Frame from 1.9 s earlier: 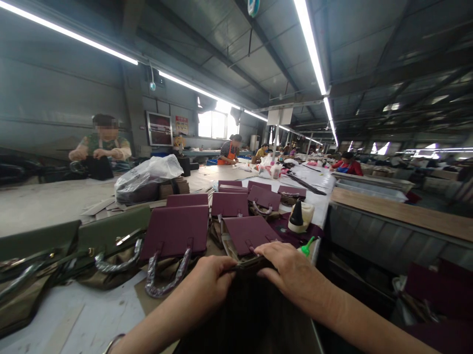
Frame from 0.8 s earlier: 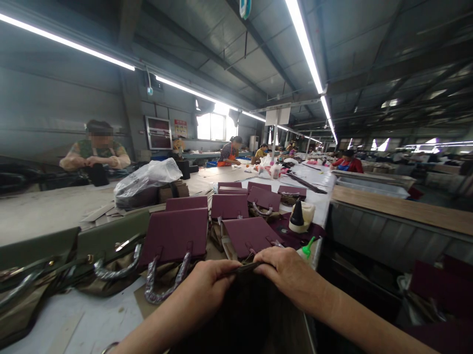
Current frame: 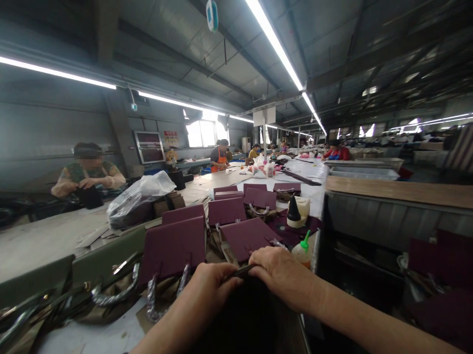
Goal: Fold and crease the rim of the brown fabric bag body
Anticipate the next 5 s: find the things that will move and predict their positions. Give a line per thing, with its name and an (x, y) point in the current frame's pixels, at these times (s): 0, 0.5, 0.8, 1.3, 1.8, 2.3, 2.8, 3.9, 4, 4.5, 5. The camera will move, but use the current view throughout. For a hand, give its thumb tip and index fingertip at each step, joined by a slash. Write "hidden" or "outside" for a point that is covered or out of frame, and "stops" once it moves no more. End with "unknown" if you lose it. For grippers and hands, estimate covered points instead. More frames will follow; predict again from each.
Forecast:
brown fabric bag body with olive rim: (250, 317) (255, 314) (256, 313) (262, 308) (261, 301) (262, 303) (261, 299) (263, 316) (263, 322) (272, 337) outside
left hand: (239, 280)/(245, 286) (244, 277)/(243, 287) (244, 275)/(242, 289) (245, 270)/(243, 285) (244, 269)/(238, 285) (245, 275)/(246, 280) (248, 265)/(244, 277) (248, 255)/(236, 275) (247, 255)/(239, 277) (236, 280)/(236, 288) (238, 276)/(239, 276)
right hand: (252, 268)/(251, 274) (253, 270)/(253, 275) (257, 272)/(253, 273) (266, 266)/(265, 271) (267, 267)/(271, 278) (263, 266)/(270, 273) (261, 264)/(272, 274) (261, 248)/(269, 268) (261, 247)/(269, 267) (265, 275)/(268, 279) (262, 270)/(266, 274)

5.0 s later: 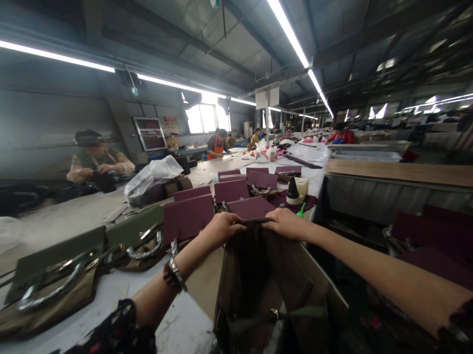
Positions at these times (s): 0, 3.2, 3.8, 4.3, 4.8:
brown fabric bag body with olive rim: (270, 290) (282, 263) (251, 275) (254, 268) (252, 268)
left hand: (245, 227)/(245, 229) (254, 267)/(259, 265) (235, 263)/(238, 264) (239, 263)/(245, 261) (231, 248)/(239, 244)

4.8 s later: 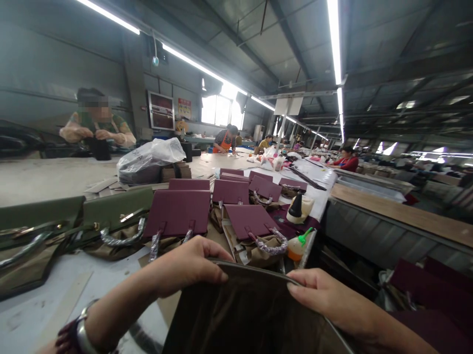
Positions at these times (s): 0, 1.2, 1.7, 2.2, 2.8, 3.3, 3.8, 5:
brown fabric bag body with olive rim: (251, 315) (213, 314) (201, 310) (215, 307) (215, 336) outside outside (193, 275)
left hand: (228, 279)/(237, 272) (211, 251)/(196, 263) (205, 231)/(184, 244) (212, 234)/(194, 248) (212, 234)/(194, 246) (201, 250)/(179, 259) (194, 259)/(161, 267) (155, 220)/(152, 232)
right hand: (284, 286)/(272, 295) (264, 295)/(283, 313) (253, 299)/(239, 292) (271, 321)/(254, 296) outside outside outside/(282, 350) unknown

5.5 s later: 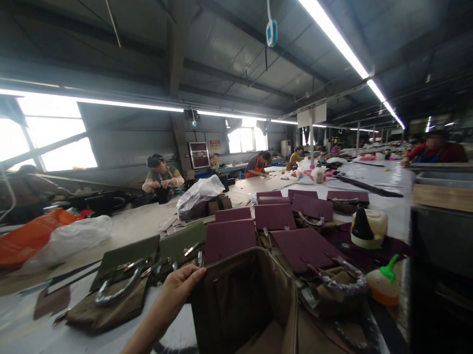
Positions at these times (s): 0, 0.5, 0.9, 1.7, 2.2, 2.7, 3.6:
brown fabric bag body with olive rim: (248, 307) (240, 302) (252, 305) (261, 302) (263, 297) (267, 306) (263, 306)
left hand: (207, 270)/(204, 283) (201, 270)/(198, 284) (212, 267)/(213, 274) (232, 281)/(238, 270) (236, 279)/(243, 271) (239, 274)/(235, 268) (232, 275)/(230, 280)

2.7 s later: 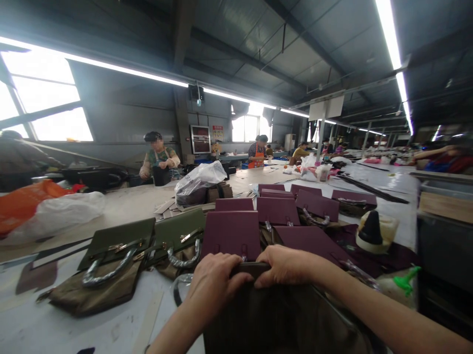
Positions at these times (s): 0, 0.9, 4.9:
brown fabric bag body with olive rim: (279, 317) (276, 317) outside
left hand: (246, 274)/(241, 267) (239, 276)/(236, 280) unknown
right hand: (261, 290)/(264, 285) (255, 280)/(258, 281) (267, 317)/(255, 332)

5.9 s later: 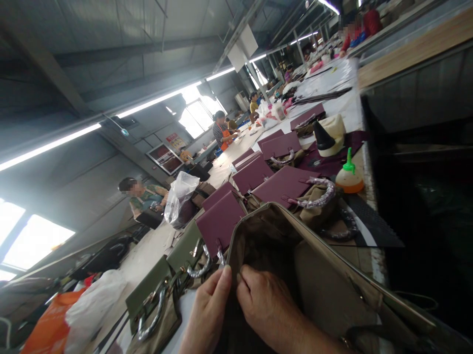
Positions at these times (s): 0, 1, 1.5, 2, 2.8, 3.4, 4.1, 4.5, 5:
brown fabric bag body with olive rim: (307, 287) (306, 285) (274, 288) (268, 293) (279, 267) (284, 254) (281, 248) (283, 248) (292, 248)
left hand: (232, 267)/(242, 274) (237, 272)/(237, 294) (226, 283)/(236, 283) (237, 273)/(241, 270) (222, 244)/(228, 246) (236, 230)/(240, 233) (237, 224)/(242, 221) (239, 225)/(247, 228) (249, 220)/(255, 224)
right hand: (243, 278)/(240, 292) (243, 277)/(240, 292) (251, 302)/(247, 329) (282, 296)/(273, 290) (259, 219)/(266, 223) (267, 219)/(285, 220) (269, 211)/(288, 215) (265, 218)/(284, 219) (263, 222)/(279, 220)

